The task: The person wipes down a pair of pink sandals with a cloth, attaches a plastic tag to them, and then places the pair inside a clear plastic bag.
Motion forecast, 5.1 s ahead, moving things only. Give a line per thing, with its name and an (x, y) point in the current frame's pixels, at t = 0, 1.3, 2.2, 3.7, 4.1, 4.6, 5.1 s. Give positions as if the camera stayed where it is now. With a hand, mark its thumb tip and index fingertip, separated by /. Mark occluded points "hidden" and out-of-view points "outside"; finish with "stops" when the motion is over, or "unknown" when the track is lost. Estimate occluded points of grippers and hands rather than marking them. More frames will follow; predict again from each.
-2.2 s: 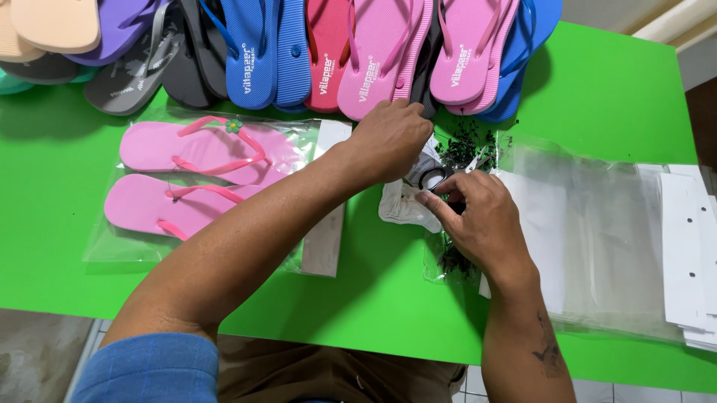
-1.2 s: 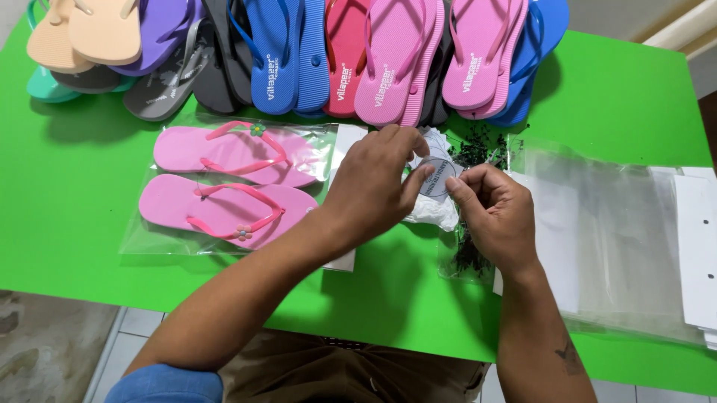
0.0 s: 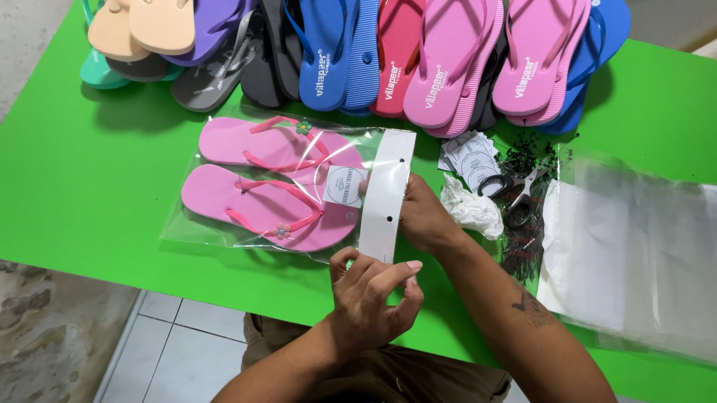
pair of pink sandals in a clear plastic bag: (286, 186) (286, 186) (286, 186) (317, 248) (371, 222) (386, 222) (388, 228)
small white label with round logo: (344, 186) (335, 185) (341, 182) (349, 200) (379, 169) (393, 168) (395, 177)
left hand: (407, 274)/(413, 267) (352, 255)/(355, 246) (267, 205)/(236, 173) (332, 148)/(329, 152) (338, 107)/(339, 122) (344, 110)/(351, 121) (347, 121)/(349, 138)
right hand: (367, 199)/(360, 193) (346, 181)/(367, 189) (356, 181)/(359, 193) (393, 175)/(387, 152) (460, 144)/(461, 142) (480, 141)/(471, 150) (444, 142)/(452, 148)

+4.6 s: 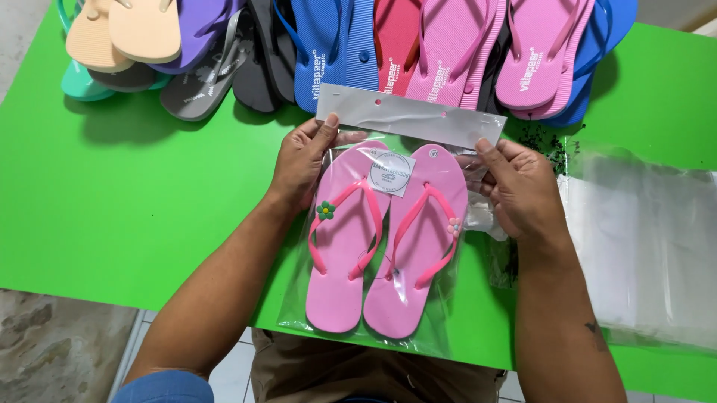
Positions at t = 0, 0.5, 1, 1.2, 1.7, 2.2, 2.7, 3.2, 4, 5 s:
pair of pink sandals in a clear plastic bag: (387, 229) (389, 236) (386, 231) (386, 229) (386, 231) (394, 231) (379, 187) (331, 133) (352, 123) outside
small white label with round logo: (391, 174) (394, 183) (390, 175) (388, 174) (388, 177) (394, 180) (365, 136) (288, 81) (312, 66) (716, 43)
left hand: (337, 115)/(345, 126) (341, 126)/(344, 144) (340, 120)/(348, 137) (336, 118)/(347, 132) (339, 115)/(348, 130) (348, 118)/(350, 144) (294, 92)/(312, 115) (196, 77)/(230, 71) (165, 72)/(219, 50) (395, 183)/(373, 184)
right hand: (481, 141)/(471, 151) (443, 145)/(451, 151) (470, 145)/(468, 146) (468, 150)/(467, 158) (474, 137)/(470, 153) (481, 131)/(472, 140) (503, 138)/(444, 153) (428, 187)/(409, 176) (398, 211)/(399, 203) outside

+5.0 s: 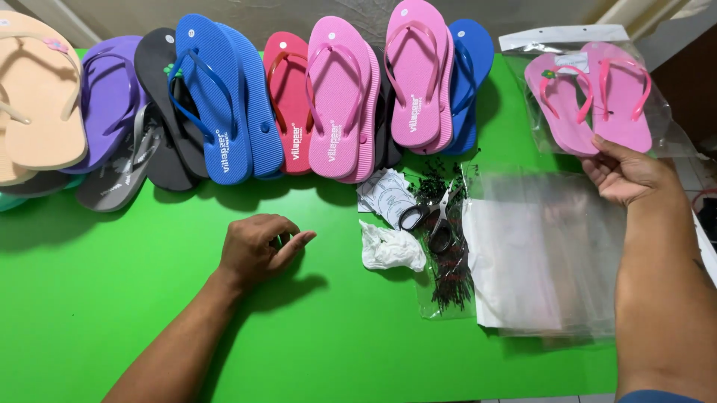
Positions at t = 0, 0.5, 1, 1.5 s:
right hand: (594, 138)/(600, 139) (668, 142)/(682, 159) (560, 136)/(597, 118) (565, 135)/(603, 116)

